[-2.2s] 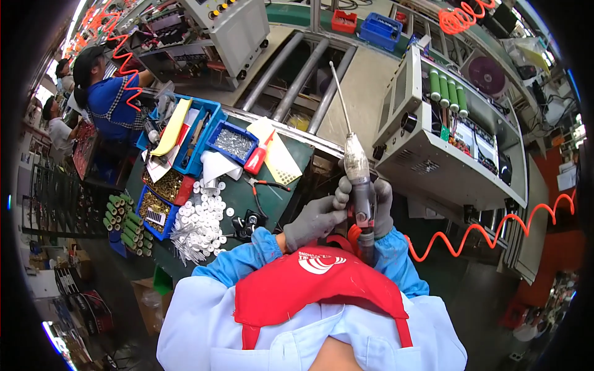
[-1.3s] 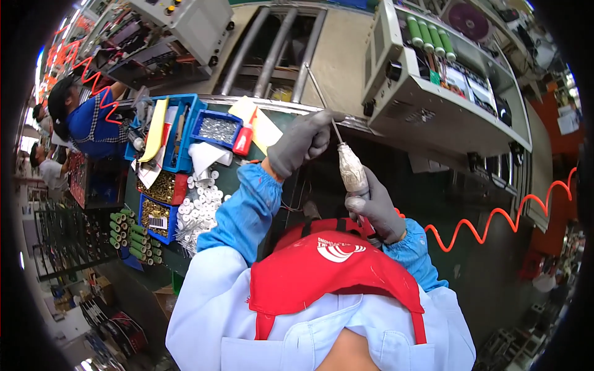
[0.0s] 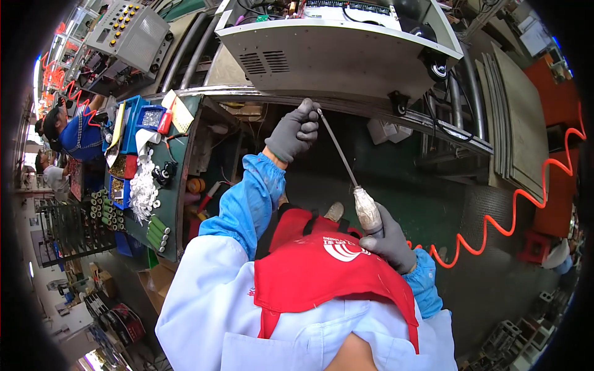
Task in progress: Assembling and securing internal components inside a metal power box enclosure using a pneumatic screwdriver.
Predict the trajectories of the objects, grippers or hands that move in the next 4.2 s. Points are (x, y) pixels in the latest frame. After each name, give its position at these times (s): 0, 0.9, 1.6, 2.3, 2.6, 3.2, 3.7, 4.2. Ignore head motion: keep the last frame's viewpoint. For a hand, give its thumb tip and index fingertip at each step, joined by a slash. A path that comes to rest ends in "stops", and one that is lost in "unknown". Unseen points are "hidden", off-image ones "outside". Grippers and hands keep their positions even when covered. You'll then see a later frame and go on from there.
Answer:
pneumatic screwdriver with white taped body: (368, 210) (385, 212) (405, 187) (405, 171) stops
left hand: (306, 99)/(317, 105) (345, 99)/(344, 113) (398, 106)/(391, 112) (396, 103)/(392, 111) (398, 102)/(394, 110) (399, 123)/(394, 134) (399, 101)/(397, 110) (397, 101)/(394, 110)
right hand: (364, 241)/(365, 203) (397, 238)/(376, 216) (398, 205)/(403, 186) (398, 186)/(402, 172) (398, 186)/(402, 171) (393, 184)/(405, 169) (400, 186)/(401, 169) (392, 182)/(406, 168)

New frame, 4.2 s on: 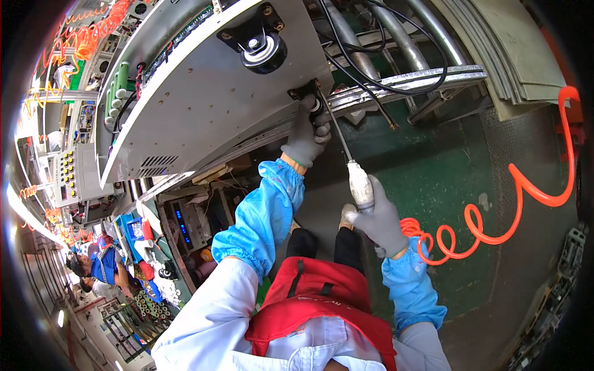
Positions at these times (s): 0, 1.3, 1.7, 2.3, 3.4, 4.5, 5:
pneumatic screwdriver with white taped body: (360, 185) (354, 179) (365, 229) (358, 242) (365, 188) (360, 181) (359, 179)
left hand: (311, 95)/(315, 108) (358, 193)/(361, 190) (291, 137)/(298, 133) (277, 130)/(288, 141) (360, 186)/(364, 185) (356, 180)/(359, 181) (357, 177)/(360, 177)
right hand: (350, 209)/(368, 176) (344, 211)/(354, 175) (357, 264)/(367, 218) (350, 277)/(362, 230) (356, 214)/(370, 177) (350, 206)/(364, 174) (350, 204)/(366, 171)

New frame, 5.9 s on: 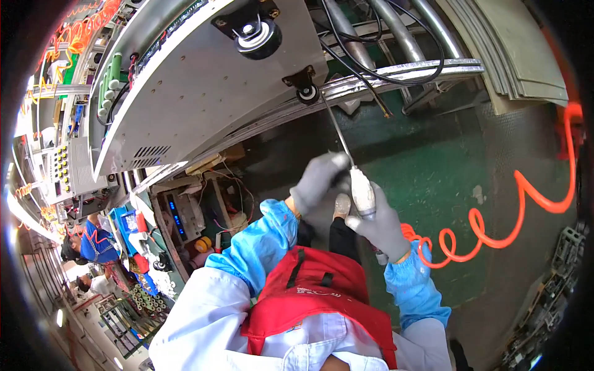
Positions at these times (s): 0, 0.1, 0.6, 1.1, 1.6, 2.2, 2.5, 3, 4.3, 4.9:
pneumatic screwdriver with white taped body: (362, 191) (368, 204) (370, 233) (355, 235) (348, 230) (335, 180) (338, 179) stops
left hand: (343, 159)/(350, 162) (322, 127)/(332, 129) (312, 126)/(320, 125) (283, 130)/(290, 133) (279, 132)/(292, 130) (333, 180)/(340, 173) (335, 180)/(341, 174) (334, 181)/(338, 176) (335, 177)/(336, 169) (336, 176)/(336, 162)
right hand: (349, 217)/(366, 181) (354, 233)/(375, 194) (355, 265)/(379, 222) (345, 267)/(364, 223) (348, 263)/(344, 230) (326, 207)/(338, 171) (327, 205)/(340, 172) (327, 206)/(338, 173) (327, 206)/(332, 178) (328, 200)/(336, 169)

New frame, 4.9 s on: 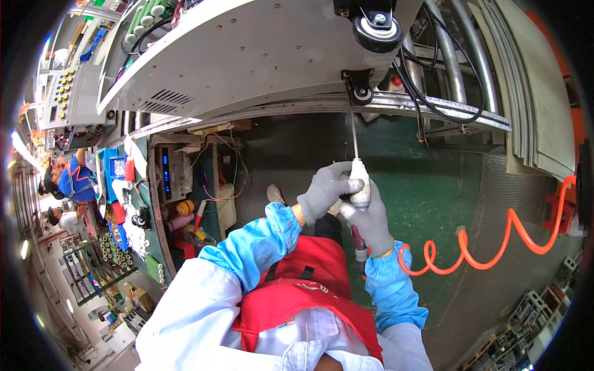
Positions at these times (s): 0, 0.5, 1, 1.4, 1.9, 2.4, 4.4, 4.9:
pneumatic screwdriver with white taped body: (360, 183) (360, 181) (357, 201) (347, 226) (299, 218) (230, 185) (205, 220) (186, 225)
left hand: (360, 183)/(359, 168) (358, 182)/(357, 165) (342, 156)/(345, 154) (296, 112)/(303, 107) (216, 186)/(220, 182) (118, 47)/(123, 39) (125, 200)/(127, 197) (112, 217)/(109, 214)
right hand: (344, 203)/(358, 175) (344, 201)/(355, 177) (339, 223)/(360, 192) (335, 259)/(351, 216) (299, 244)/(304, 214) (219, 207)/(239, 186) (203, 235)/(211, 222) (187, 243)/(194, 226)

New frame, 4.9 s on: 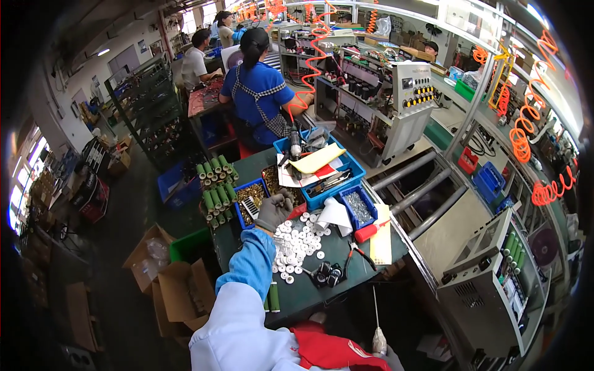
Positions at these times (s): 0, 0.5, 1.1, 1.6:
pneumatic screwdriver with white taped body: (380, 341) outside outside outside
handful of small brass screws: (281, 203) (380, 311) hidden hidden
left hand: (281, 195)/(284, 189) (388, 290)/(390, 301) (451, 345)/(448, 353) (458, 359)/(451, 365)
right hand: (372, 354)/(374, 344) outside outside outside

